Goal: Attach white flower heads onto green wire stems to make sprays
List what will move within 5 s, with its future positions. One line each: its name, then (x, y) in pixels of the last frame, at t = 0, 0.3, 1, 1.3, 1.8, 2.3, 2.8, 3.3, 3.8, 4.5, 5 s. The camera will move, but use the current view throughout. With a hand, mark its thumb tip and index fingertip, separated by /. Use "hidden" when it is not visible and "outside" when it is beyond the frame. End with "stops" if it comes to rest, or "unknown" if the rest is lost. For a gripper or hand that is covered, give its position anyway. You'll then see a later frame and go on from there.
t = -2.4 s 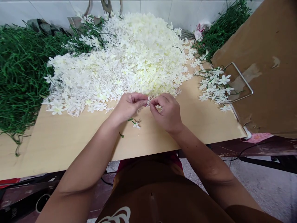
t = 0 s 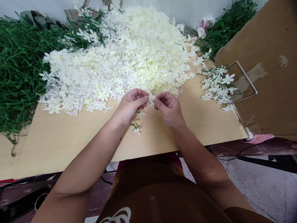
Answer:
green wire stem with white flowers: (133, 125) (133, 125) (133, 125) (133, 125) (133, 125) (133, 125) (133, 125) (133, 125) (133, 125) (132, 118) (138, 125)
white flower head: (151, 98) (152, 98) (151, 100) (151, 100) (151, 100) (150, 99) (152, 101) (153, 101) (153, 101) (147, 112) (149, 110)
left hand: (152, 99)/(146, 96) (153, 97)/(148, 95) (153, 98)/(150, 95) (154, 98)/(151, 95) (151, 101)/(148, 95) (149, 100)/(147, 96) (150, 102)/(151, 99) (150, 100)/(149, 98) (151, 101)/(151, 100) (134, 118)/(137, 118) (143, 112)/(142, 117)
right hand: (151, 98)/(157, 100) (156, 98)/(159, 99) (154, 98)/(158, 100) (154, 97)/(158, 99) (155, 101)/(157, 103) (155, 103)/(155, 108) (156, 103)/(155, 107) (152, 101)/(155, 100) (150, 102)/(155, 97) (149, 112)/(153, 109) (149, 110)/(152, 110)

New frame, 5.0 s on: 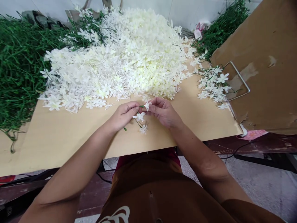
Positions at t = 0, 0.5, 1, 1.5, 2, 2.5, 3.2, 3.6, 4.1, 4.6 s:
green wire stem with white flowers: (137, 120) (132, 121) (131, 124) (131, 125) (132, 126) (132, 124) (132, 124) (130, 124) (129, 125) (128, 125)
white flower head: (147, 107) (145, 109) (144, 110) (145, 112) (145, 114) (143, 109) stops
left hand: (142, 108)/(140, 114) (142, 110)/(139, 115) (145, 111)/(140, 118) (144, 111)/(142, 119) (144, 113)/(142, 120) (144, 109)/(140, 116) (143, 110)/(142, 116) (143, 109)/(141, 116) (145, 109)/(143, 116) (146, 110)/(144, 117)
right hand: (147, 106)/(150, 107) (145, 109)/(149, 109) (141, 113)/(148, 111) (140, 115)/(147, 112) (139, 118)/(146, 115) (142, 111)/(146, 108) stops

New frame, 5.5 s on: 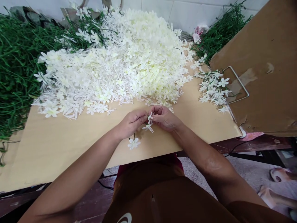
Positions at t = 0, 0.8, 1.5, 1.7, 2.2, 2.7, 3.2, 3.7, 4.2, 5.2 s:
green wire stem with white flowers: (136, 131) (141, 114) (137, 117) (130, 120) stops
white flower head: (150, 117) (157, 108) (156, 128) (146, 137) (141, 137) (143, 135) (146, 130) stops
left hand: (152, 116)/(148, 124) (133, 113)/(138, 107) (128, 104)/(131, 106) (129, 105)/(130, 105) (133, 107)/(132, 109) (133, 106)/(131, 110) (133, 104)/(134, 106) (121, 95)/(121, 92) (127, 88)/(119, 91) (130, 94)/(125, 92)
right hand: (148, 119)/(151, 115) (158, 109)/(161, 109) (163, 114)/(160, 116) (148, 100)/(143, 101) (136, 94)/(134, 96) (134, 90)/(133, 92) (136, 89)/(137, 90) (139, 85)/(142, 85) (131, 90)/(135, 90) (129, 90)/(133, 94)

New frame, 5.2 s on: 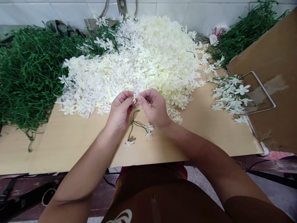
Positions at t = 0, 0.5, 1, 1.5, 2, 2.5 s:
white flower head: (135, 98) (135, 97) (138, 99) (136, 102) (136, 101) (142, 103)
left hand: (137, 98)/(132, 96) (138, 100)/(133, 97) (139, 96)/(135, 96) (140, 101)/(135, 98) (141, 98)/(134, 98) (140, 110)/(139, 114)
right hand: (136, 95)/(140, 99) (141, 97)/(141, 100) (141, 97)/(141, 102) (139, 100)/(140, 103) (135, 101)/(138, 98) (139, 106)/(145, 103)

